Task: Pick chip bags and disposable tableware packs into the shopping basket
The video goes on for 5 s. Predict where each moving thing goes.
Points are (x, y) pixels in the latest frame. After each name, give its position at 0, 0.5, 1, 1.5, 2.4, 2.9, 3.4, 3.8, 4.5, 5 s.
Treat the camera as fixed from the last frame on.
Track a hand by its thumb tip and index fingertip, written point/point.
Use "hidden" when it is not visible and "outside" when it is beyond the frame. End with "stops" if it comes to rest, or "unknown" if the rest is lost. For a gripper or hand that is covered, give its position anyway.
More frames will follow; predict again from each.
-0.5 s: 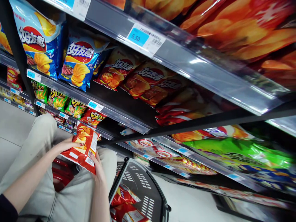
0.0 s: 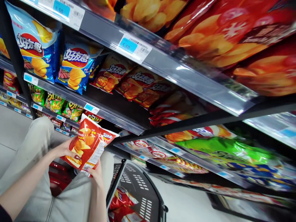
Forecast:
red and cream chip bag: (90, 144) (91, 146) (87, 144) (79, 149) (69, 141) (69, 142) (83, 144) (82, 143) (80, 156) (80, 147)
left hand: (77, 157)/(83, 136) (78, 159)/(84, 139) (80, 152)/(82, 139) (80, 146)/(79, 148) unknown
right hand: (85, 167)/(93, 151) (85, 169)/(91, 155) (87, 161)/(89, 151) (87, 153)/(85, 150) (38, 163)/(61, 146) (37, 163)/(53, 147) (94, 167)/(99, 151) (87, 166)/(99, 152) unknown

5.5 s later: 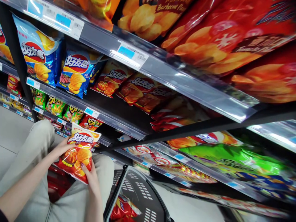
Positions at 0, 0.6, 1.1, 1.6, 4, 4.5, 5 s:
red and cream chip bag: (80, 153) (78, 158) (85, 151) (87, 151) hidden hidden hidden
red and cream chip bag: (136, 88) (136, 88) (136, 88) (136, 88) (132, 89) (151, 104) (81, 140)
left hand: (78, 145)/(77, 136) (76, 147)/(78, 150) (77, 154)/(80, 138) (76, 156)/(78, 136) (73, 150)/(78, 144) (76, 153)/(78, 147) (72, 146)/(77, 136)
right hand: (83, 162)/(85, 155) (88, 162)/(84, 161) (84, 168)/(94, 153) (81, 170)/(89, 154) (130, 102)/(132, 103) (166, 134)/(167, 136) unknown

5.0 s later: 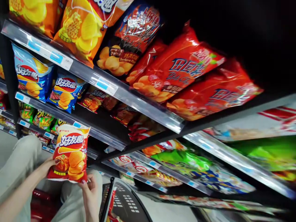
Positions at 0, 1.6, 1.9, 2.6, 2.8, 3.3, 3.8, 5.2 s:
red and cream chip bag: (71, 154) (73, 176) (74, 169) (76, 160) (76, 160) (69, 165) (69, 167) (80, 167)
left hand: (61, 161)/(66, 150) (59, 174)/(73, 161) (65, 167)/(69, 154) (69, 169)/(71, 151) (69, 169)/(71, 152) (67, 160)/(68, 161) (67, 159)/(69, 163) (65, 179)/(73, 158)

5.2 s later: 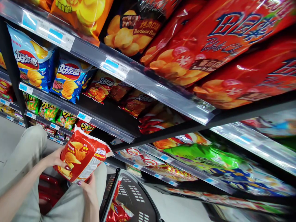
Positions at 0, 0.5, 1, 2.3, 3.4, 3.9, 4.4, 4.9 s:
red and cream chip bag: (83, 157) (80, 157) (76, 158) (71, 160) (78, 155) (79, 156) (70, 158) (69, 158)
right hand: (78, 181)/(84, 164) (99, 176)/(91, 160) (99, 176)/(91, 159) (74, 169)/(73, 162) (69, 176)/(78, 160) (68, 178)/(76, 164) (80, 164)/(73, 161) (79, 162)/(71, 162)

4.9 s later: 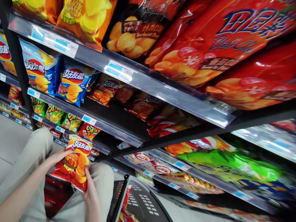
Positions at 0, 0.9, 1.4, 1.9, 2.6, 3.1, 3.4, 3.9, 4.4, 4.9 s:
red and cream chip bag: (74, 162) (85, 161) (83, 166) (81, 170) (85, 157) (88, 159) (82, 157) (76, 164) (81, 158) (85, 158)
left hand: (74, 150)/(77, 149) (68, 157)/(78, 147) unknown
right hand: (84, 166)/(76, 165) (80, 182)/(84, 170) unknown

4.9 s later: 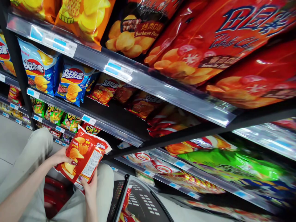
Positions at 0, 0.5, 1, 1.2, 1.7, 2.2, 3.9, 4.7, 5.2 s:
red and cream chip bag: (85, 158) (79, 162) (79, 162) (84, 158) (88, 158) (87, 158) (81, 153) (86, 152) hidden
left hand: (75, 163)/(80, 151) (75, 152)/(77, 152) (76, 152)/(78, 153) (75, 159)/(79, 147) (72, 169)/(80, 145) (73, 168)/(80, 145) (71, 156)/(74, 149) (77, 156)/(78, 146) unknown
right hand: (81, 175)/(92, 162) (88, 166)/(83, 162) (88, 166)/(84, 161) (88, 169)/(91, 162) (88, 174)/(96, 163) (88, 174)/(95, 162) (72, 178)/(90, 158) (82, 171)/(90, 158) unknown

